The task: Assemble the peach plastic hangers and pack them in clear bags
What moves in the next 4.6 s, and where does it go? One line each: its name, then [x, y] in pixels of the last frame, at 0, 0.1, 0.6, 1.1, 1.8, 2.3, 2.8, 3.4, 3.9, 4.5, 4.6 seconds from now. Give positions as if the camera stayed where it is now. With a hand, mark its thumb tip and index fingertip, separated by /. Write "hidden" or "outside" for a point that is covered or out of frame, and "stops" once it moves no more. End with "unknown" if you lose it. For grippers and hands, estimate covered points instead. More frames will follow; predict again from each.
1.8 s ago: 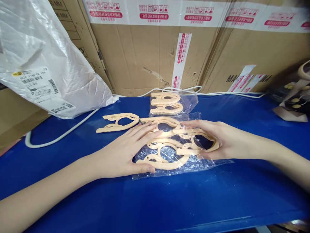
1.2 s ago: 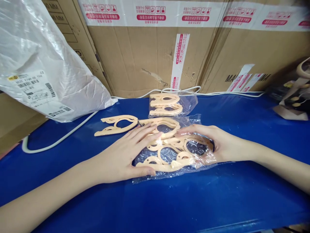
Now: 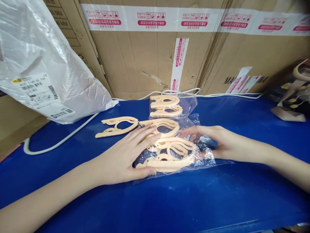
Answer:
peach folding plastic hanger: [170, 155] [165, 155] [162, 156] [161, 151] stops
peach folding plastic hanger: [118, 126] [118, 126] [118, 126] [118, 126] [118, 126] [118, 126] [118, 119] [166, 162] [167, 153] [183, 162] [209, 118]
left hand: [154, 172]/[163, 136] [154, 171]/[162, 136] [154, 176]/[162, 136] [154, 168]/[161, 132] [158, 169]/[161, 132] [129, 134]/[123, 112] [129, 126]/[125, 109] [171, 191]/[170, 146] [161, 177]/[158, 135] [172, 191]/[168, 139] [159, 164]/[154, 120]
right hand: [197, 157]/[178, 135] [190, 161]/[174, 139] [189, 156]/[176, 134] [187, 153]/[176, 133] [189, 153]/[176, 133] [196, 133]/[186, 116] [206, 124]/[201, 105] [200, 174]/[184, 170] [201, 155]/[190, 149] [192, 184]/[176, 147] [211, 138]/[207, 101]

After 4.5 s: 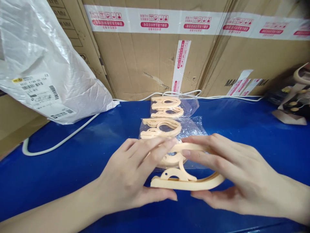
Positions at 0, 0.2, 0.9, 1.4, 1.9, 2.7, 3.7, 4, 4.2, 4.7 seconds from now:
peach folding plastic hanger: [188, 166] [216, 121] [193, 135] [175, 138] [163, 137] hidden hidden hidden hidden hidden
clear plastic bag of peach hangers: [174, 137] [174, 137] [174, 137] [174, 137] [174, 137] [180, 146] [181, 143] [179, 143] [178, 142] [184, 141]
left hand: [176, 195]/[172, 142] [162, 167]/[157, 121] [154, 159]/[157, 128] [155, 159]/[162, 135] [156, 159]/[161, 135] [199, 180]/[198, 144] [208, 170]/[219, 156] [207, 170]/[198, 164] [198, 162]/[196, 159] [206, 176]/[206, 187]
right hand: [197, 189]/[180, 150] [216, 141]/[212, 104] [198, 151]/[189, 120] [194, 147]/[185, 115] [184, 143]/[183, 129] [199, 125]/[201, 115] [193, 154]/[176, 132] [192, 143]/[174, 131] [195, 135]/[179, 126] [196, 131]/[188, 151]

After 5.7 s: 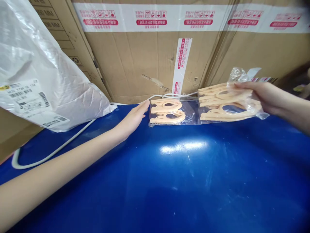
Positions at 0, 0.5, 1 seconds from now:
clear plastic bag of peach hangers: [229, 102] [246, 94] [195, 104]
right hand: [234, 85]/[224, 93] [251, 67]/[235, 78] [196, 90]/[187, 98]

